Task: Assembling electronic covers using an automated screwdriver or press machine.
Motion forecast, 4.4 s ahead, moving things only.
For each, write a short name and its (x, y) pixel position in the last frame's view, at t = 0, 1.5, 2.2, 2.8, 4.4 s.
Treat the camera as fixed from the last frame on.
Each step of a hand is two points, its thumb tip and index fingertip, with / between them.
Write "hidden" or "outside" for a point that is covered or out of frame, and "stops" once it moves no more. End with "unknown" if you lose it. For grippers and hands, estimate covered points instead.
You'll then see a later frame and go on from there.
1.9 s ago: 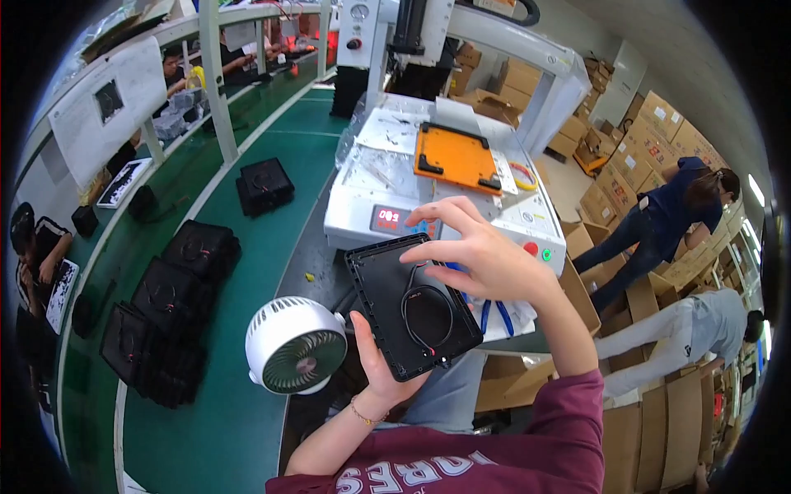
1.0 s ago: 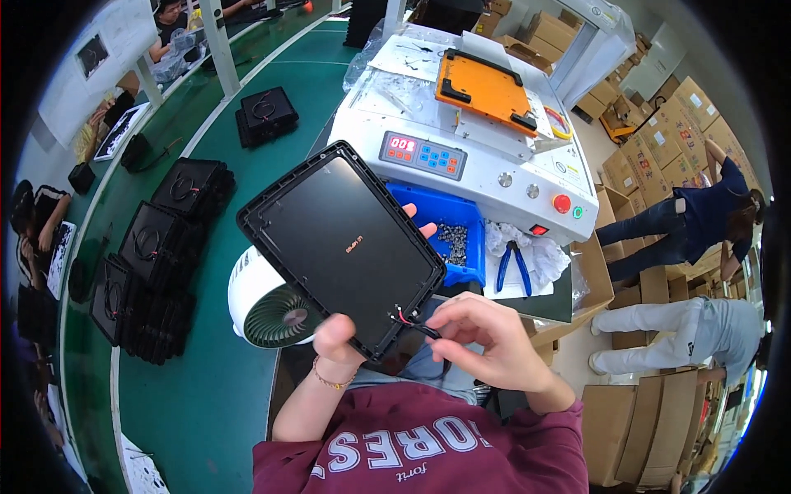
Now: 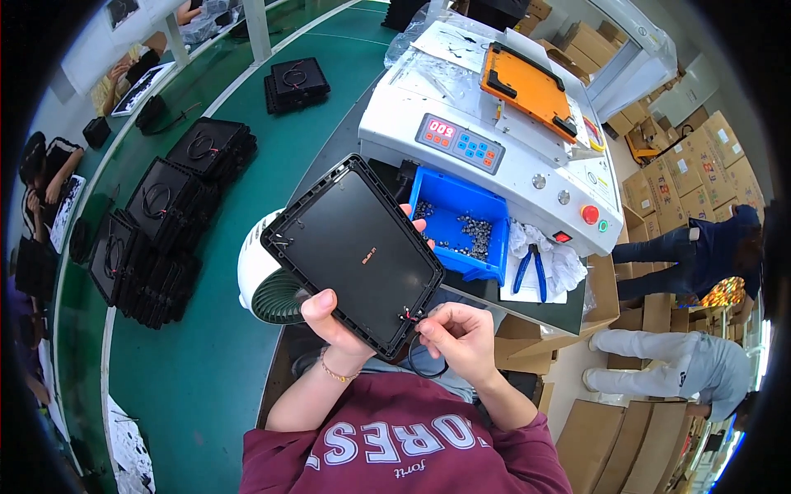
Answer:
black plastic cover with cable: (353, 256) outside outside hidden hidden
black plastic cover with cable: (208, 146) (208, 146) (208, 146) (210, 127) (547, 55)
left hand: (327, 286)/(377, 200) outside/(170, 479) (121, 453)/(108, 428) (79, 318)/(85, 265) (132, 192)/(168, 144)
right hand: (421, 326)/(421, 330) (246, 418)/(234, 395) (193, 140)/(209, 125) (223, 161)/(234, 89) (602, 208)/(609, 197)

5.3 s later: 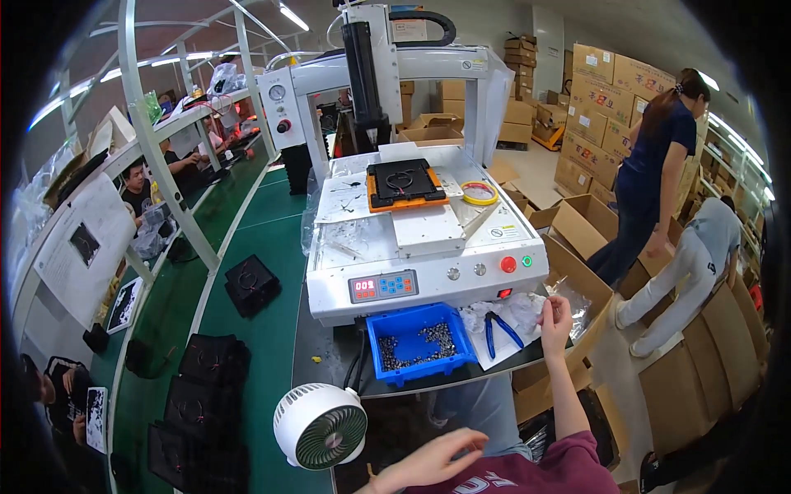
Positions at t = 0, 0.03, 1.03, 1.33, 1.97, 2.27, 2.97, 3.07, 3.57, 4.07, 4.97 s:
left hand: (474, 456)/(480, 439) (477, 459)/(483, 443) (427, 467)/(422, 450) stops

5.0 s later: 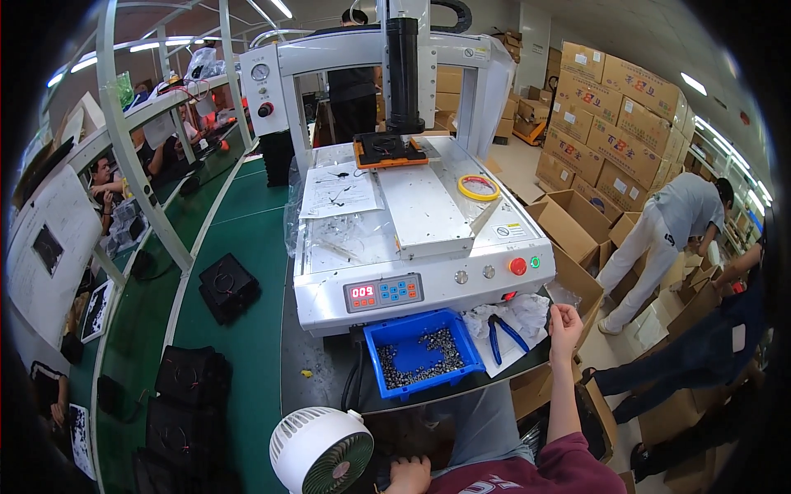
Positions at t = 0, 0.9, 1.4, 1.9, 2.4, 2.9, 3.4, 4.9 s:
black plastic cover with cable: (388, 148) (388, 148) (388, 148) (388, 148) (388, 148) (388, 148) (388, 148) (407, 180)

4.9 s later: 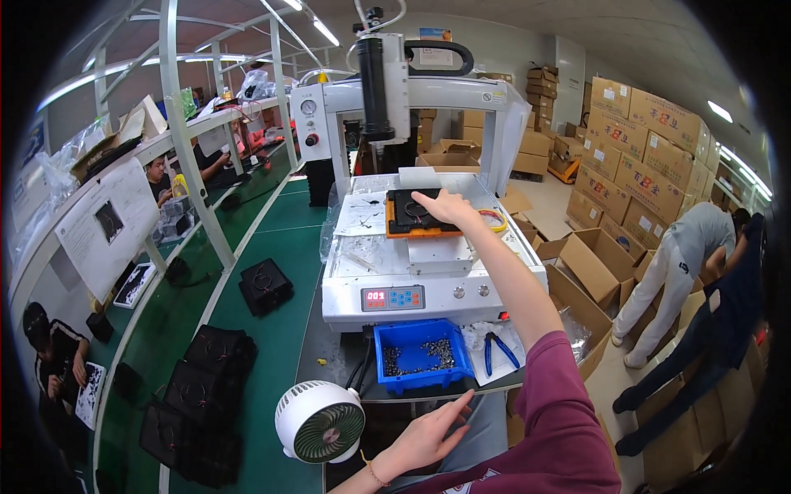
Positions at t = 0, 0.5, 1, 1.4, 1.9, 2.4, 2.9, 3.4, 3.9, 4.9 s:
black plastic cover with cable: (419, 209) (412, 221) (372, 313) (427, 377) (342, 376) (359, 380) (354, 383) (357, 393) (345, 410) outside
left hand: (466, 429)/(472, 388) (465, 427)/(468, 387) (344, 355)/(379, 307) (378, 380)/(437, 350) (302, 396)/(352, 338) (318, 400)/(367, 343) (331, 404)/(361, 346) (331, 416)/(360, 356) (325, 438)/(357, 365) unknown
right hand: (413, 194)/(444, 195) (389, 224)/(435, 196) (394, 346)/(411, 252) (442, 352)/(426, 341) (497, 421)/(500, 407) (443, 446)/(427, 435) (432, 427)/(427, 422) (420, 431)/(427, 433) (416, 435)/(404, 416) (364, 492)/(347, 488)

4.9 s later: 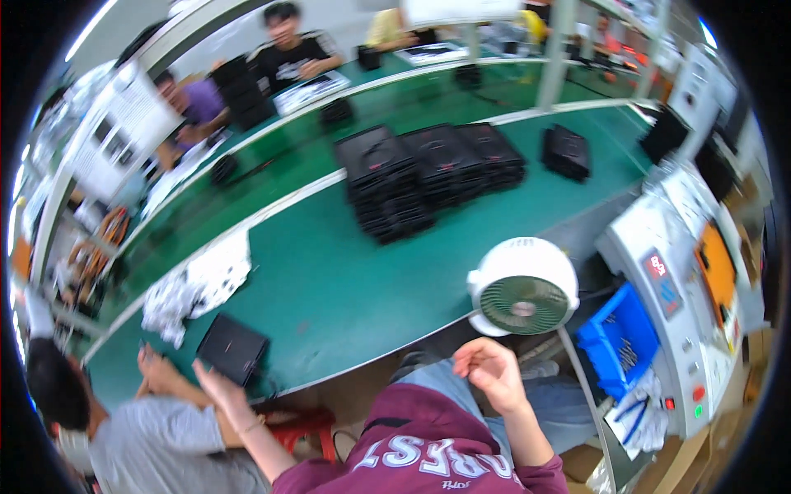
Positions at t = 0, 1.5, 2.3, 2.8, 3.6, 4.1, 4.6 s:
black plastic cover with cable: (491, 144) (674, 164) (716, 260) (725, 241) stops
left hand: (194, 358)/(209, 344) (397, 293)/(397, 275) (401, 291)/(397, 276) (404, 289)/(403, 275) (404, 272)/(405, 261) (462, 112)/(472, 100) (439, 105)/(446, 98)
right hand: (468, 375)/(458, 355) (651, 168)/(702, 171) (699, 248)/(720, 270) (723, 361)/(731, 355) (682, 415)/(699, 412) (661, 187)/(664, 179) (544, 152)/(589, 148)

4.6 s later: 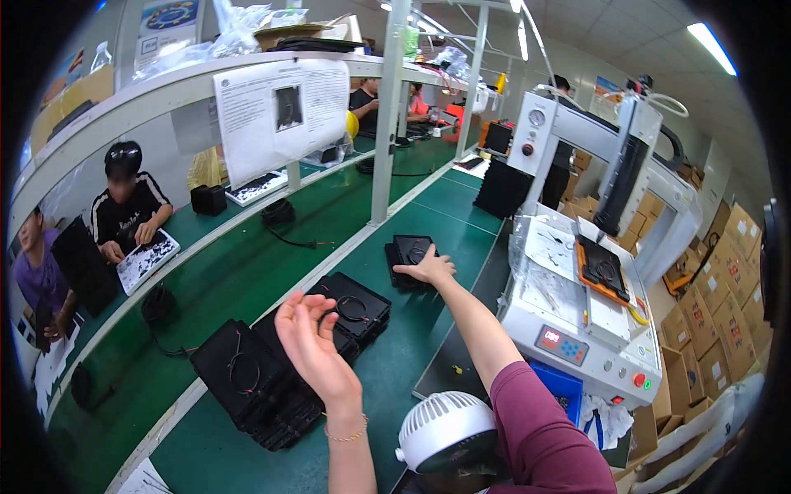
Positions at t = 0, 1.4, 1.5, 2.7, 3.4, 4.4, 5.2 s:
black plastic cover with cable: (414, 254) (418, 268) (423, 270) (523, 370) (526, 378) (474, 348) (318, 345)
left hand: (296, 309)/(299, 292) (371, 296)/(382, 289) (380, 297)/(395, 289) (491, 370)/(498, 360) (516, 383)/(513, 363) (460, 339)/(450, 318) (240, 343)/(230, 317)
right hand: (397, 271)/(437, 243) (399, 297)/(452, 245) (403, 309)/(454, 245) (557, 397)/(557, 390) (541, 438)/(549, 425) (519, 333)/(501, 310) (378, 285)/(406, 269)

